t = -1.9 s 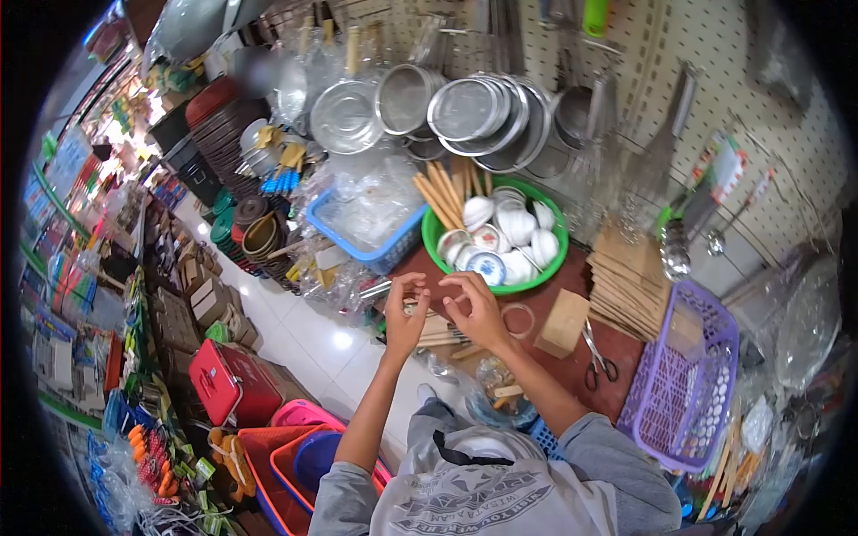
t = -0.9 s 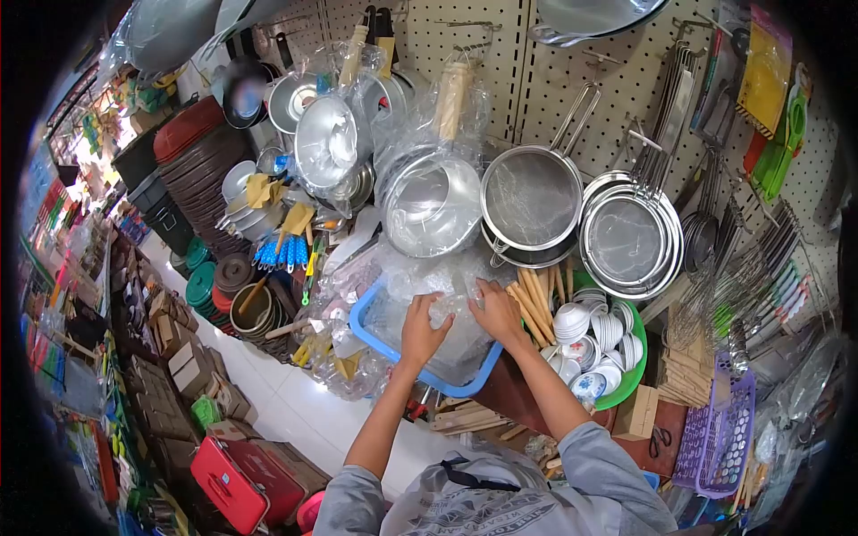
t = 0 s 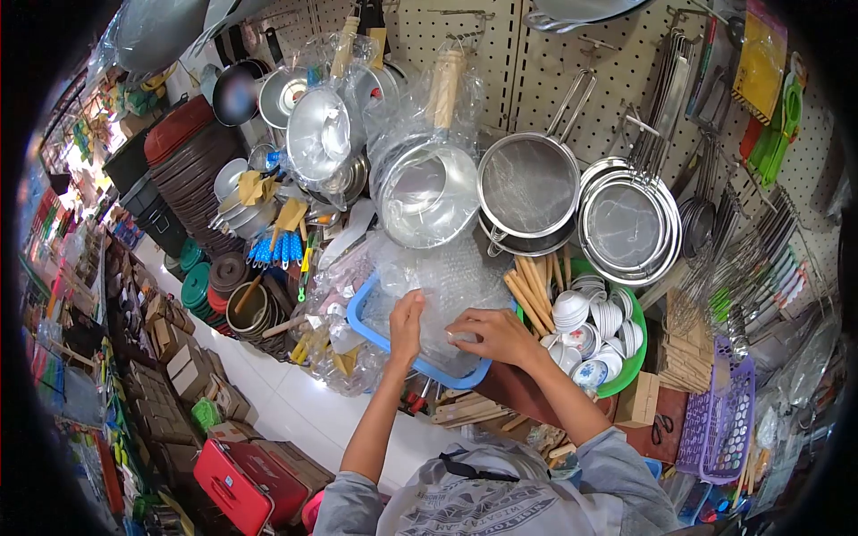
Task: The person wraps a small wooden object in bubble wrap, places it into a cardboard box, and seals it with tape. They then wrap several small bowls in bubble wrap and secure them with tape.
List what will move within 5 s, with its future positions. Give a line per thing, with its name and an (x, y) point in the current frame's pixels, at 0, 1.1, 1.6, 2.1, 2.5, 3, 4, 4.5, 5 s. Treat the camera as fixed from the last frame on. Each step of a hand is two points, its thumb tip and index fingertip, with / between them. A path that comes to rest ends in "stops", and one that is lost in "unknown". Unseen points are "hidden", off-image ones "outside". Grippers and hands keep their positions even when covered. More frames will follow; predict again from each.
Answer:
clear bubble wrap sheet: (440, 297) (591, 356) (629, 400) (655, 423) (645, 417) (625, 420) (622, 401) (621, 411) (626, 417)
small brown cardboard box: (638, 399) (638, 399) (638, 399) (638, 399) (638, 399) (638, 399) (636, 399) (643, 415) (682, 414)
left hand: (421, 299)/(428, 291) (569, 418)/(585, 408) (619, 419)/(614, 416) (622, 437)/(626, 427) (662, 431)/(654, 415) (651, 401)/(641, 387) (639, 413)/(631, 396) (637, 428)/(627, 412) (645, 412)/(639, 400)
right hand: (456, 343)/(453, 330) (598, 394)/(596, 383) (657, 422)/(650, 417) (685, 413)/(681, 406) (680, 415)/(671, 413) (663, 406)/(663, 395) (638, 405)/(646, 387) (643, 422)/(659, 398) (683, 421)/(695, 401)

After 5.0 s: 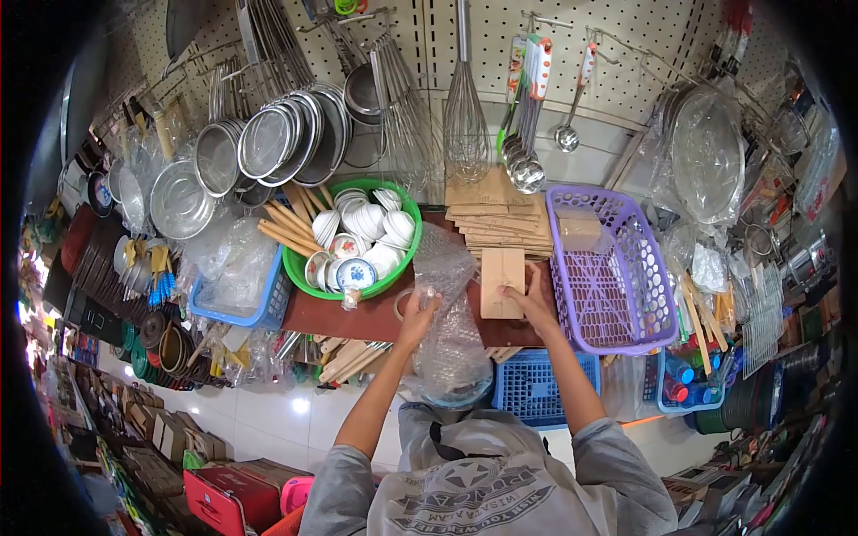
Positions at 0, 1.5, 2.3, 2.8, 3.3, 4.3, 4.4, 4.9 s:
clear bubble wrap sheet: (446, 308) (449, 279) stops
small brown cardboard box: (503, 283) (467, 317) (456, 323) stops
left hand: (439, 294)/(436, 284) (427, 343)/(423, 332) (426, 350)/(418, 331) (427, 351)/(418, 328) (429, 350)/(416, 322) (430, 348)/(438, 308) (431, 349)/(439, 308) (433, 354)/(437, 312)
right hand: (500, 289)/(522, 263) (476, 322)/(452, 297) (463, 326)/(435, 309) (461, 326)/(431, 311) (460, 328)/(433, 311) (469, 287)/(476, 286) (474, 288)/(482, 286) (462, 286)/(478, 279)

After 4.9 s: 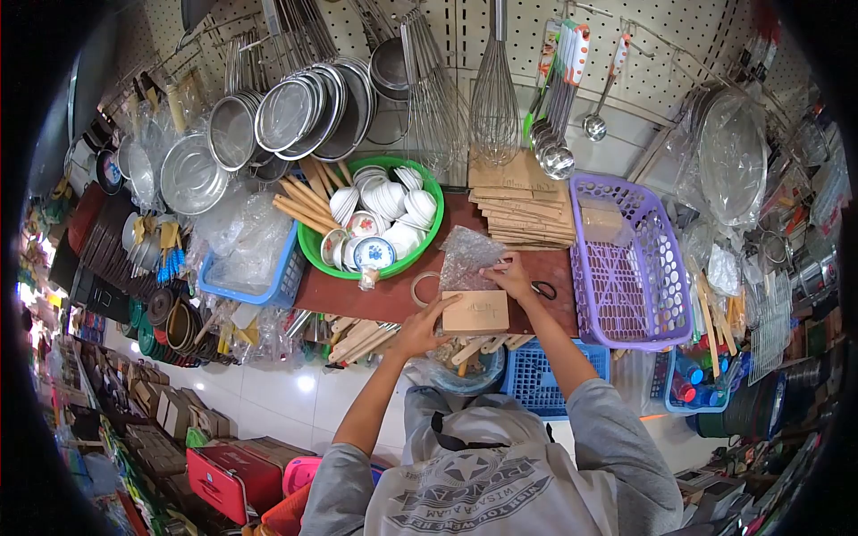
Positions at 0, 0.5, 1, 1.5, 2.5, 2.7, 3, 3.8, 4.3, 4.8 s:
clear bubble wrap sheet: (472, 268) (474, 271) (482, 283) (480, 268) (475, 276) (476, 271) (478, 266) (474, 281) (474, 305) (475, 309)
left hand: (450, 339)/(456, 296) (455, 345)/(461, 299) (457, 349)/(465, 300) (458, 350)/(464, 299) (454, 350)/(460, 298) (454, 348)/(461, 296) (455, 341)/(463, 290) (456, 317)/(446, 287) (445, 310)/(440, 282) (466, 315)/(459, 264)
right hand: (482, 270)/(497, 264) (495, 261)/(497, 261) (492, 275)/(512, 259) (497, 265)/(510, 229) (487, 253)/(485, 245) (492, 249)/(489, 240) (494, 245)/(490, 239) (490, 291)/(485, 285) (498, 324)/(490, 321) (502, 324)/(493, 325)

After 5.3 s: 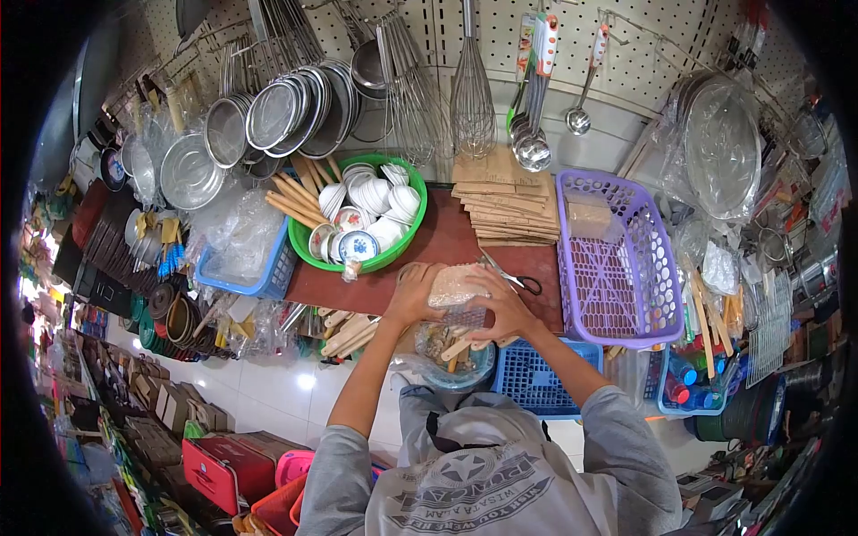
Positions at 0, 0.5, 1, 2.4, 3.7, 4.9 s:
clear bubble wrap sheet: (460, 295) (458, 291) (458, 283) (526, 304) (638, 226) (625, 218)
small brown cardboard box: (460, 288) (458, 289) (458, 282) (524, 307) (638, 227) (624, 219)
left hand: (441, 314)/(444, 266) (440, 314)/(442, 266) (437, 305)/(445, 257) (494, 304)/(531, 273) (635, 208)/(619, 205) (619, 198)/(602, 204)
right hand: (471, 335)/(473, 309) (473, 314)/(472, 269) (473, 313)/(474, 260) (560, 308)/(589, 271) (658, 212)/(659, 217) (644, 222)/(649, 220)

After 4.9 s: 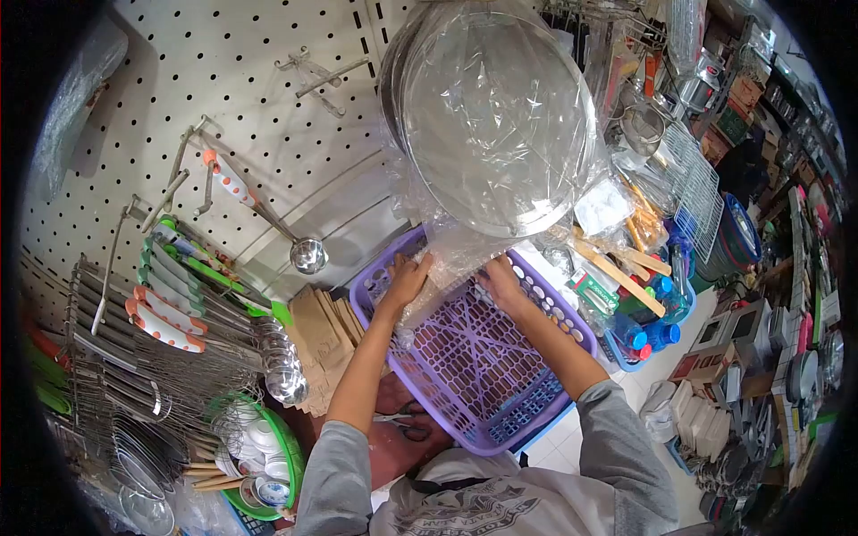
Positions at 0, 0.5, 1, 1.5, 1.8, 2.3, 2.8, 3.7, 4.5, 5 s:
left hand: (429, 258)/(421, 264) (430, 256)/(423, 266) (430, 259)/(421, 266) (433, 307)/(413, 262) (429, 309)/(411, 268) (429, 315)/(409, 270) (433, 313)/(410, 262) (437, 306)/(411, 255) (431, 309)/(412, 263) (432, 312)/(421, 261)
right hand: (476, 258)/(482, 240) (474, 260)/(493, 249) (472, 260)/(465, 259) (470, 256)/(466, 255) (466, 257)/(461, 255) (467, 262)/(459, 263) (465, 260)/(459, 266) (462, 263)/(459, 265) stops

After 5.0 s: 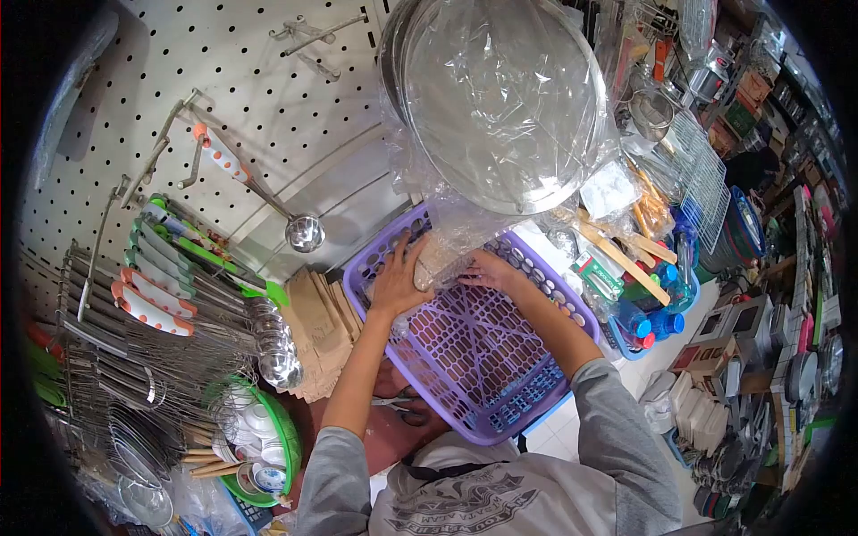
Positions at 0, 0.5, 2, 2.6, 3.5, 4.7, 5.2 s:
clear bubble wrap sheet: (445, 257) (448, 257) (449, 257) (450, 259) (440, 259) (406, 298) (406, 298)
small brown cardboard box: (445, 259) (448, 258) (449, 259) (450, 260) (440, 259) (406, 298) (406, 298)
flattened brown cardboard box: (303, 331) (303, 331) (303, 331) (303, 331) (303, 331) (300, 359) (309, 373)
left hand: (432, 293)/(422, 240) (435, 295)/(424, 250) (433, 293)/(431, 244) (435, 291)/(433, 245) (413, 318)/(408, 287) (293, 415)/(269, 394) (292, 419)/(276, 403)
right hand: (461, 245)/(457, 250) (465, 250)/(489, 243) (468, 245)/(472, 230) (467, 248)/(478, 241) (459, 263)/(477, 246) (338, 393)/(329, 382) (354, 411)/(338, 391)

